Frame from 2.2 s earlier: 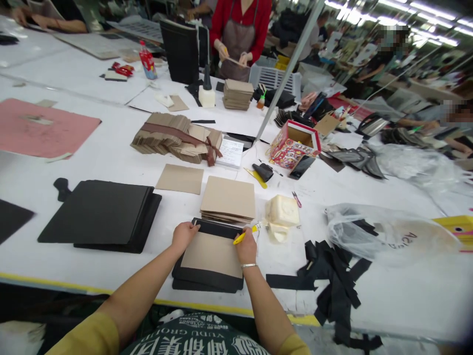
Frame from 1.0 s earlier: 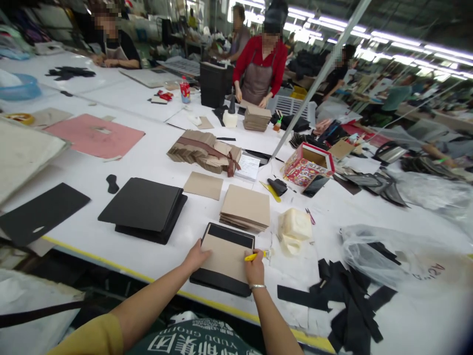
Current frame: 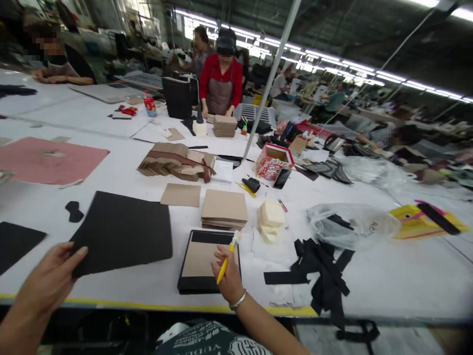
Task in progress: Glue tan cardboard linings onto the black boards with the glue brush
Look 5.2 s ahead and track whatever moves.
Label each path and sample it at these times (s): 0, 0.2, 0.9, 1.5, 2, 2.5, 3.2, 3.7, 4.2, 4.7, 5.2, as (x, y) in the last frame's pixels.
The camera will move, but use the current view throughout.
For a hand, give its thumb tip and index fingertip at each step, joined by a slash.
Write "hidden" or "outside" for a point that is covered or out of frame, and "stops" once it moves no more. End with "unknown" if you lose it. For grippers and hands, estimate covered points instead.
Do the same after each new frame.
yellow glue brush: (226, 262) (240, 263) (264, 257) (281, 242) (290, 245) (259, 206) (223, 185) (256, 189) (260, 225) (265, 227) (252, 231)
black board: (124, 233) (198, 254) (213, 262) (217, 260) stops
tan cardboard lining: (225, 205) (225, 205) (225, 205) (225, 205) (225, 205) (225, 205) (225, 205) (225, 205) (225, 205) (230, 192) (217, 210)
left hand: (90, 248)/(82, 245) (171, 262)/(167, 260) (189, 266)/(182, 269) (161, 243)/(156, 244) (187, 212)/(187, 213) (228, 225)/(230, 215) (231, 229)/(230, 215) (231, 228)/(231, 215) (228, 218)/(228, 214) (222, 206)/(223, 205) (214, 224)/(208, 221)
right hand: (215, 264)/(219, 252) (230, 263)/(234, 257) (261, 255)/(260, 248) (275, 239)/(273, 238) (286, 240)/(283, 241) (252, 204)/(251, 205) (219, 183)/(217, 187) (252, 188)/(250, 191) (255, 224)/(251, 222) (261, 223)/(259, 223) (243, 227)/(247, 228)

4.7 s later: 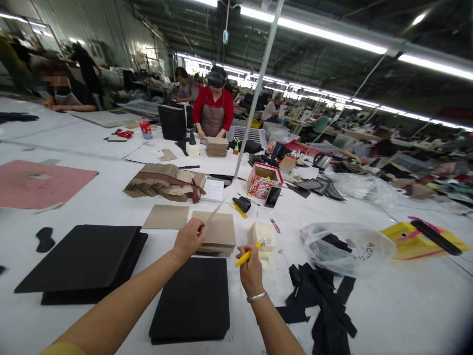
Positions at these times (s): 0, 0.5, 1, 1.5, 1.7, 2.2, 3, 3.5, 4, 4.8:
yellow glue brush: (248, 254) (234, 259) (243, 281) (234, 291) (232, 284) (231, 282) (230, 280) (229, 280) (230, 280) (207, 267)
tan cardboard lining: (213, 214) (197, 235) (197, 270) (193, 291) (194, 286) stops
left hand: (202, 230)/(204, 230) (188, 254)/(184, 250) (157, 269)/(160, 268) (163, 293)/(160, 304) (164, 287)/(158, 300) (167, 287)/(159, 299) (167, 286)/(160, 295) (166, 289)/(161, 296) (167, 288)/(159, 297) (77, 244)/(68, 234)
right hand: (243, 250)/(242, 249) (224, 254)/(229, 255) (231, 279)/(236, 276) (224, 287)/(229, 289) (223, 283)/(228, 284) (224, 280)/(227, 281) stops

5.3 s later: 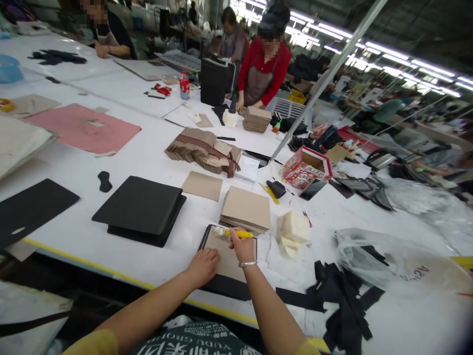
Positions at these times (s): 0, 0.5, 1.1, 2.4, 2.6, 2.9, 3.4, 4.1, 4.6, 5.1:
yellow glue brush: (235, 234) (262, 267) (292, 303) (284, 299) (299, 277) (270, 260) (259, 245) (259, 246) (259, 246) (260, 259)
black fabric strip: (299, 300) (299, 300) (303, 302) (263, 295) (258, 271) (238, 249) (234, 236) (235, 236) (239, 237) (235, 238)
left hand: (216, 269)/(221, 260) (215, 269)/(219, 260) (218, 267)/(218, 259) (259, 315)/(262, 289) (244, 283)/(238, 284) (221, 246)/(216, 253) (216, 231)/(212, 238) (217, 232)/(211, 239) (224, 238)/(223, 228) (185, 226)/(182, 215)

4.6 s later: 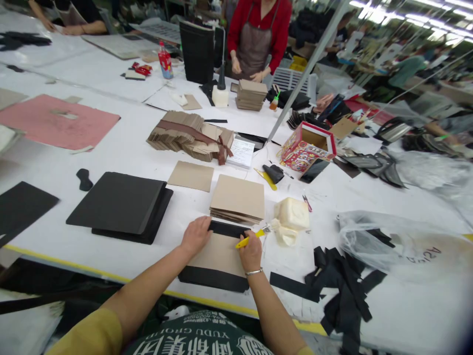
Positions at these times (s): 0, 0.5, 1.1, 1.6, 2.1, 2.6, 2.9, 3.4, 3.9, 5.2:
yellow glue brush: (251, 238) (251, 251) (243, 260) (258, 271) (311, 267) (305, 251) (309, 256) (321, 255) (235, 196) (276, 224)
black board: (117, 202) (117, 202) (92, 201) (213, 259) (220, 262) stops
left hand: (212, 232)/(211, 221) (165, 223)/(161, 212) (45, 214)/(52, 209) (186, 261)/(180, 262) (187, 249)/(180, 241) (191, 244)/(187, 239) (193, 238)/(190, 234) (208, 222)/(210, 214) (241, 224)/(245, 214) (240, 209)/(243, 209)
right hand: (241, 237)/(243, 232) (247, 251)/(245, 240) (233, 259)/(237, 245) (249, 268)/(251, 262) (307, 262)/(300, 255) (300, 248)/(293, 246) (303, 254)/(299, 252) (315, 247)/(312, 250) (231, 194)/(230, 195) (270, 223)/(265, 219)

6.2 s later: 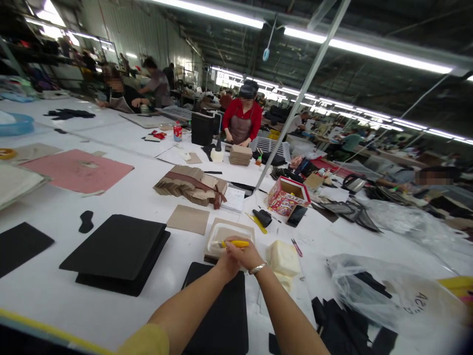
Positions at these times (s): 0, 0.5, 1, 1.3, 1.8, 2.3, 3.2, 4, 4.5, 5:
yellow glue brush: (232, 244) (264, 267) (268, 285) (260, 327) (253, 308) (251, 303) (248, 301) (254, 296) (211, 268) (283, 303)
tan cardboard lining: (225, 229) (217, 218) (226, 256) (215, 309) (213, 298) stops
right hand: (230, 243)/(226, 243) (258, 259)/(262, 263) (257, 278)/(262, 280) (251, 320)/(254, 322) (244, 304)/(247, 307) (243, 301)/(246, 304) (244, 303)/(244, 299) (245, 288)/(247, 281) (209, 262)/(207, 267) (276, 297)/(273, 296)

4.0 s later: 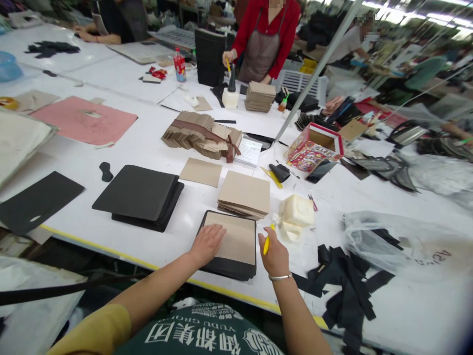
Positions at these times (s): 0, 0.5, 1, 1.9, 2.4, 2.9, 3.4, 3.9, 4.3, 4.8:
yellow glue brush: (268, 242) (226, 217) (296, 249) (287, 280) (277, 278) (285, 281) (289, 287) (292, 270) (275, 240) (262, 227)
black fabric strip: (305, 285) (305, 285) (305, 285) (298, 283) (295, 277) (287, 276) (287, 276) (259, 270) (237, 242) (231, 222)
left hand: (219, 242)/(226, 231) (224, 263)/(232, 247) (224, 263)/(232, 249) (224, 264)/(231, 249) (223, 264)/(230, 249) (223, 264)/(230, 249) (222, 264)/(229, 249) (261, 277)/(260, 271) (232, 247)/(228, 247) (212, 216)/(209, 222)
right hand: (259, 235)/(262, 230) (225, 212)/(222, 216) (290, 244)/(286, 243) (283, 280)/(282, 275) (274, 281)/(272, 275) (276, 282)/(276, 277) (283, 282)/(285, 279) (274, 267)/(283, 262) (264, 235)/(269, 236) (253, 223)/(257, 223)

